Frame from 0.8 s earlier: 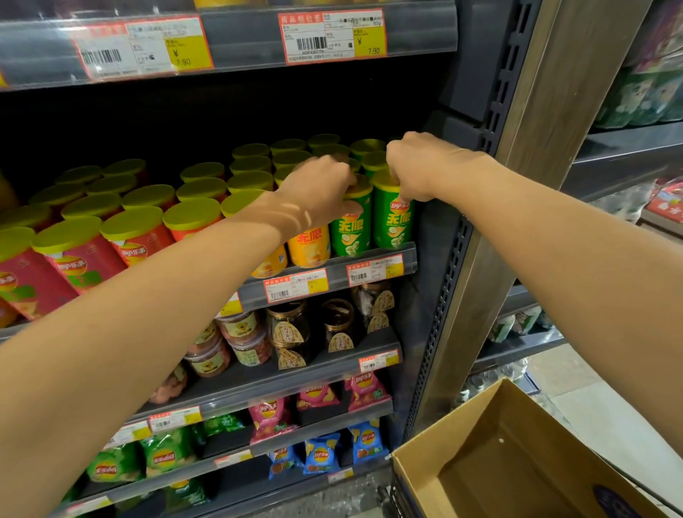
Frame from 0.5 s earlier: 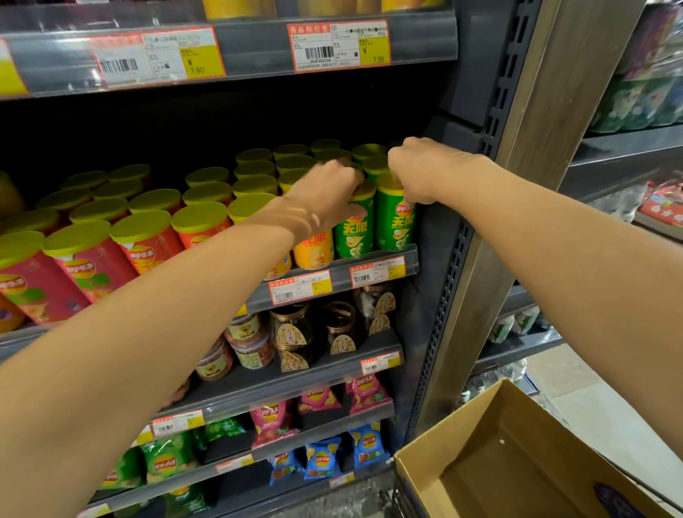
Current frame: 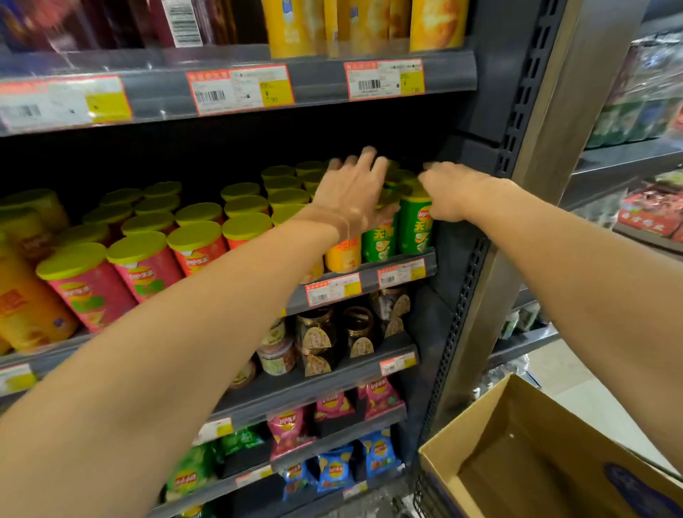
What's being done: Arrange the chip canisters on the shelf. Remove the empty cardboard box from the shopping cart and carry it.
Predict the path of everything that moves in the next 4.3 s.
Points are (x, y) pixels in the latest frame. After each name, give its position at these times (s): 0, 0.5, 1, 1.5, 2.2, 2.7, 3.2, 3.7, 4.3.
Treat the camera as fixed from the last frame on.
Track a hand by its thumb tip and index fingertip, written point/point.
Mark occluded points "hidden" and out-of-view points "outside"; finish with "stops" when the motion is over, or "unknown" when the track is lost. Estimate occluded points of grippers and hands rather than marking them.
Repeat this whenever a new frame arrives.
open brown cardboard box: (544, 468) (544, 468) (544, 468) (544, 468) (544, 468) outside outside outside outside
left hand: (394, 204)/(381, 160) (357, 268)/(363, 241) (478, 412)/(483, 385) (605, 463)/(624, 449) outside (673, 511)/outside (648, 483)/outside (640, 468)/outside outside
right hand: (426, 210)/(427, 189) (379, 268)/(401, 242) (495, 418)/(530, 403) (624, 507)/outside outside outside outside outside outside

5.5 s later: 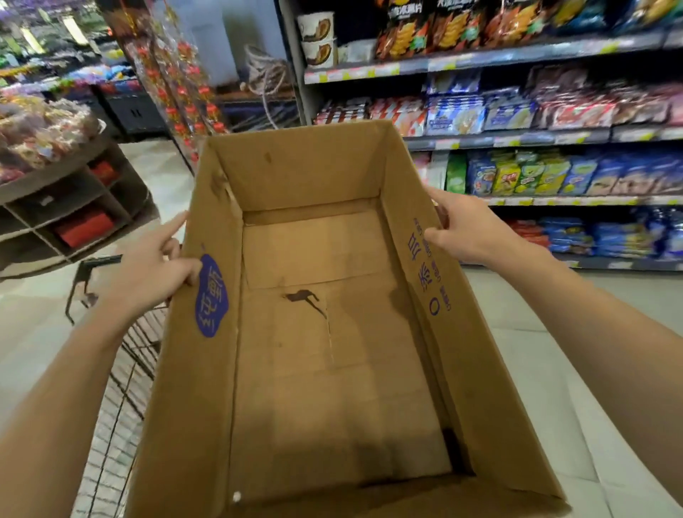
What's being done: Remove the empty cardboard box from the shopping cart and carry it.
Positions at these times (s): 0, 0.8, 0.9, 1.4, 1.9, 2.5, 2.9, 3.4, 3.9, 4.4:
open brown cardboard box: (326, 336) outside outside outside outside outside hidden hidden hidden hidden
left hand: (195, 271)/(204, 199) (678, 279)/outside outside outside outside outside unknown
right hand: (425, 227)/(405, 187) outside outside unknown

